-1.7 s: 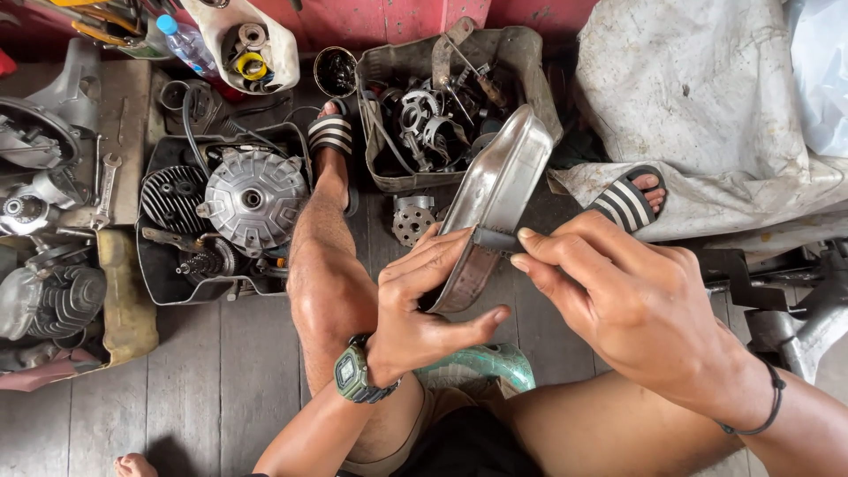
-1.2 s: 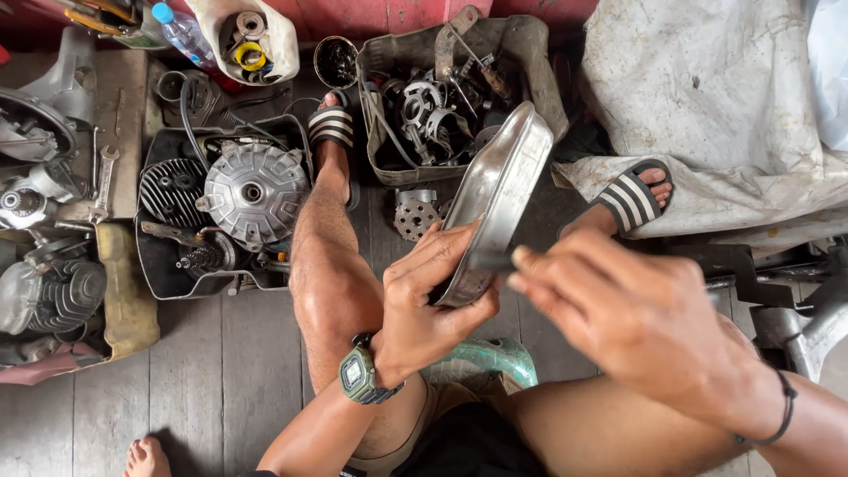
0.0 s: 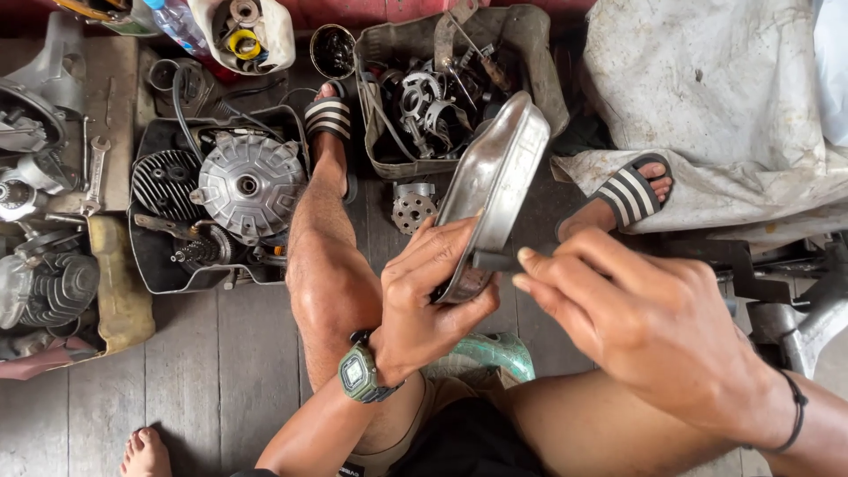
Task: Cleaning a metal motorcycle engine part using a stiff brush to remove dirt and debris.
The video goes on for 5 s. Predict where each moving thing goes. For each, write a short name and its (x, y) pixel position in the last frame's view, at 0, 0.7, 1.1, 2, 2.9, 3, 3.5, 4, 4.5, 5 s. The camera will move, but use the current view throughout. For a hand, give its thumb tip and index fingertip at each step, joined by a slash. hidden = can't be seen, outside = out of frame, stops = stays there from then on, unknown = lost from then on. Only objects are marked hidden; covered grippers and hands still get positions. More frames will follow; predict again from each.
shiny metal engine cover: (490, 197) (498, 200) (508, 208) (520, 223) (515, 222) (516, 223) (517, 226) (522, 234) (529, 238) (522, 231)
black stiff brush: (567, 278) (594, 241) (607, 209) (599, 251) (605, 246) (619, 227) (605, 250) (596, 275) (619, 266) (634, 237)
left hand: (494, 290)/(489, 221) (496, 299)/(501, 229) (502, 304)/(506, 235) (511, 315)/(522, 246) (507, 311)/(522, 247) (508, 308)/(522, 246) (508, 325)/(523, 248) (521, 325)/(530, 254) (512, 338)/(534, 253) (514, 312)/(525, 251)
right hand: (539, 280)/(538, 259) (528, 272)/(524, 276) (522, 280)/(538, 265) (529, 318)/(560, 287) (531, 309)/(565, 276) (542, 290)/(579, 259) (529, 313)/(563, 281) (526, 329)/(558, 299) (538, 315)/(572, 295) (550, 284)/(585, 259)

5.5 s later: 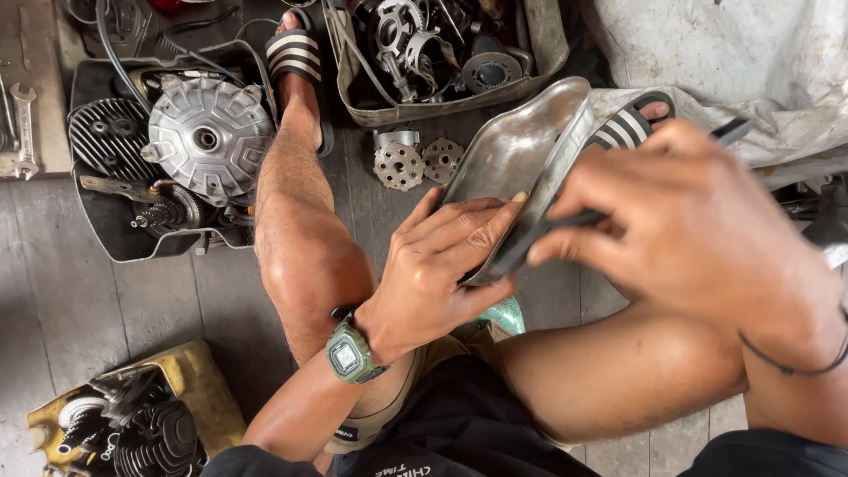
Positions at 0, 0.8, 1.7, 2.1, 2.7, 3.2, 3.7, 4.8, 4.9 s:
shiny metal engine cover: (518, 179) (518, 176) (518, 176) (521, 171) (534, 187) (533, 184) (527, 187) (532, 196) (533, 195)
black stiff brush: (616, 201) (604, 237) (610, 238) (608, 240) (630, 201) (650, 157) (650, 164) (631, 189) (657, 160)
left hand: (505, 273)/(521, 200) (507, 282)/(521, 201) (510, 281)/(520, 210) (510, 270)/(514, 207) (510, 290)/(526, 220) (513, 276)/(520, 211) (511, 273)/(521, 213) (508, 283)/(532, 220) (516, 275)/(532, 217)
right hand: (540, 256)/(584, 233) (539, 266)/(585, 240) (541, 271)/(584, 244) (541, 257)/(573, 232) (534, 259)/(565, 235) (557, 220)/(596, 201) (564, 221)/(608, 198) (539, 264)/(579, 231) (562, 222)/(606, 199)

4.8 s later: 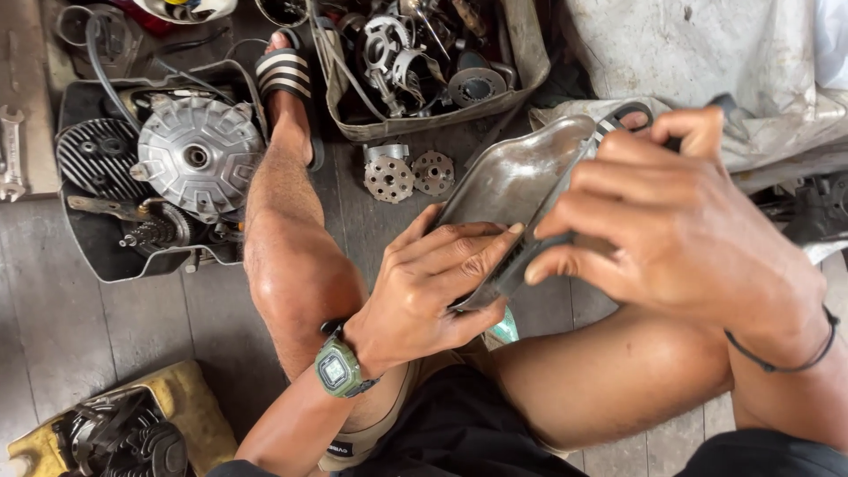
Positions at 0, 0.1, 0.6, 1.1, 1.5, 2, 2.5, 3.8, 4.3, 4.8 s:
shiny metal engine cover: (517, 209) (517, 209) (518, 210) (516, 206) (510, 207) (504, 207) (496, 186) (487, 175) (489, 171) (496, 171)
black stiff brush: (610, 201) (633, 174) (608, 204) (634, 173) (639, 166) (653, 152) (604, 199) (574, 244) (562, 263) (583, 238)
left hand: (497, 295)/(518, 233) (504, 287)/(518, 230) (502, 295)/(518, 232) (499, 292)/(512, 232) (497, 291)/(509, 231) (494, 287)/(503, 235) (490, 275)/(489, 214) (488, 269)/(485, 200) (484, 271)/(485, 201) (499, 265)/(492, 199)
right hand: (525, 276)/(563, 243) (546, 235)/(587, 212) (520, 270)/(563, 242) (539, 231)/(583, 208) (551, 214)/(588, 207) (567, 202)/(613, 182) (534, 223)/(565, 211) (520, 261)/(540, 250) (515, 270)/(527, 247) (537, 241)/(554, 231)

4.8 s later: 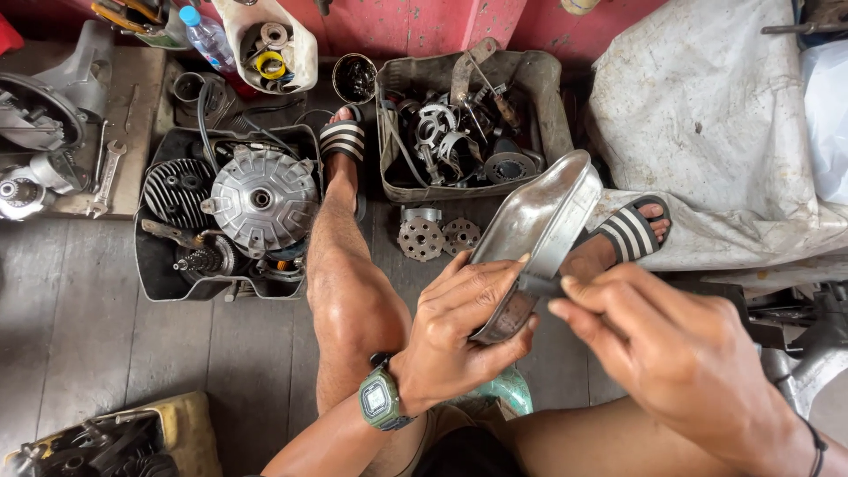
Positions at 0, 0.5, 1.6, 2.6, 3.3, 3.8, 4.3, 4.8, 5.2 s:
shiny metal engine cover: (533, 244) (529, 245) (529, 249) (529, 258) (527, 261) (525, 262) (523, 264) (528, 268) (526, 271)
black stiff brush: (612, 313) (596, 336) (619, 303) (656, 268) (660, 270) (671, 251) (668, 251) (680, 263) (676, 261)
left hand: (529, 329)/(528, 268) (523, 337)/(526, 271) (521, 333)/(521, 280) (522, 340)/(527, 290) (522, 338)/(527, 290) (518, 341)/(524, 291) (515, 343)/(520, 291) (518, 347)/(524, 297) (516, 349)/(523, 299)
right hand: (568, 311)/(585, 303) (551, 341)/(562, 325) (581, 299)/(605, 300) (614, 261)/(637, 254) (613, 257)/(647, 264) (622, 240)/(650, 239) (619, 241)/(645, 239) (624, 251)/(643, 240) (624, 254)/(647, 250)

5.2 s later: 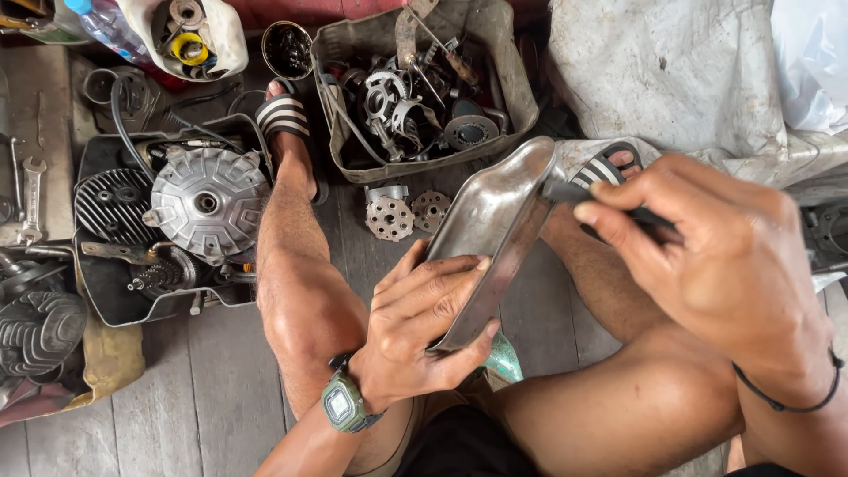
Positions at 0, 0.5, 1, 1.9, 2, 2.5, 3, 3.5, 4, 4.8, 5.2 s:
shiny metal engine cover: (490, 241) (492, 242) (491, 242) (529, 225) (528, 217) (545, 220) (536, 230) (534, 227) (535, 224) (536, 219) (533, 225)
black stiff brush: (641, 213) (651, 203) (648, 212) (623, 130) (608, 135) (603, 150) (673, 185) (690, 183) (668, 209) (680, 207) (675, 213)
left hand: (489, 324)/(489, 272) (489, 324)/(490, 270) (488, 324)/(489, 275) (475, 296)/(456, 208) (483, 300)/(467, 200) (537, 285)/(556, 171) (522, 281)/(549, 188) (519, 280)/(529, 176) stops
right hand: (588, 212)/(611, 205) (599, 198)/(624, 186) (591, 206)/(609, 203) (595, 151)/(614, 98) (572, 164)/(602, 103) (570, 175)/(586, 117) (605, 212)/(624, 195) (566, 224)/(629, 208) (547, 241)/(595, 220) (553, 229)/(611, 219) (548, 238)/(599, 227)

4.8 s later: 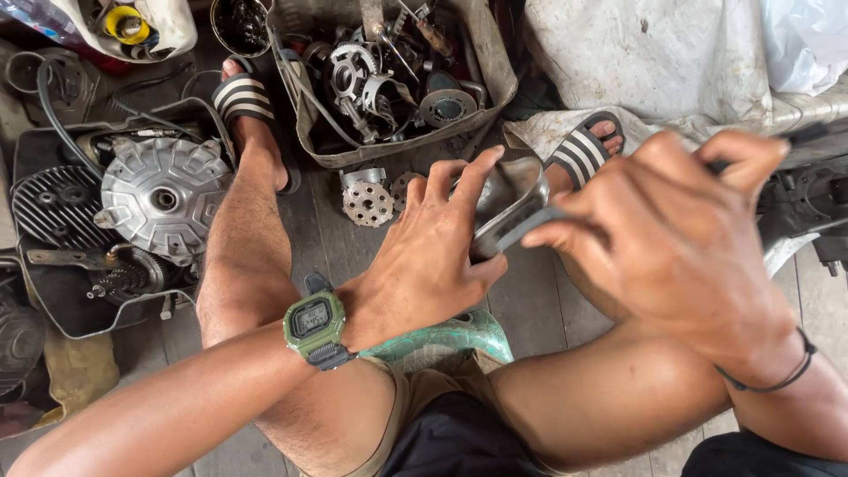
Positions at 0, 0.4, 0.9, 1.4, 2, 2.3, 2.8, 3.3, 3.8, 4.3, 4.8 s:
shiny metal engine cover: (504, 203) (501, 210) (499, 211) (496, 209) (494, 211) (494, 212) (496, 210) (508, 229) (513, 230) (507, 226) (504, 222)
black stiff brush: (649, 186) (644, 192) (661, 193) (680, 187) (667, 192) (662, 195) (686, 177) (678, 140) (649, 158) (668, 132) (653, 162)
left hand: (486, 264)/(494, 149) (483, 268)/(491, 152) (479, 266)/(491, 154) (476, 262)/(488, 152) (472, 258)/(487, 153) (470, 258)/(488, 156) (468, 254)/(488, 154) (486, 280)/(513, 178) (491, 284)/(516, 181) (489, 277)/(508, 178) (491, 275)/(501, 177)
right hand: (521, 215)/(580, 201) (516, 224)/(568, 210) (526, 202)/(586, 211) (539, 205)/(601, 203) (538, 213)/(591, 211) (531, 217)/(577, 209) (560, 200)/(612, 206) (581, 171)/(615, 188) (541, 219)/(596, 193) (549, 181)/(599, 169) (517, 214)/(568, 191)

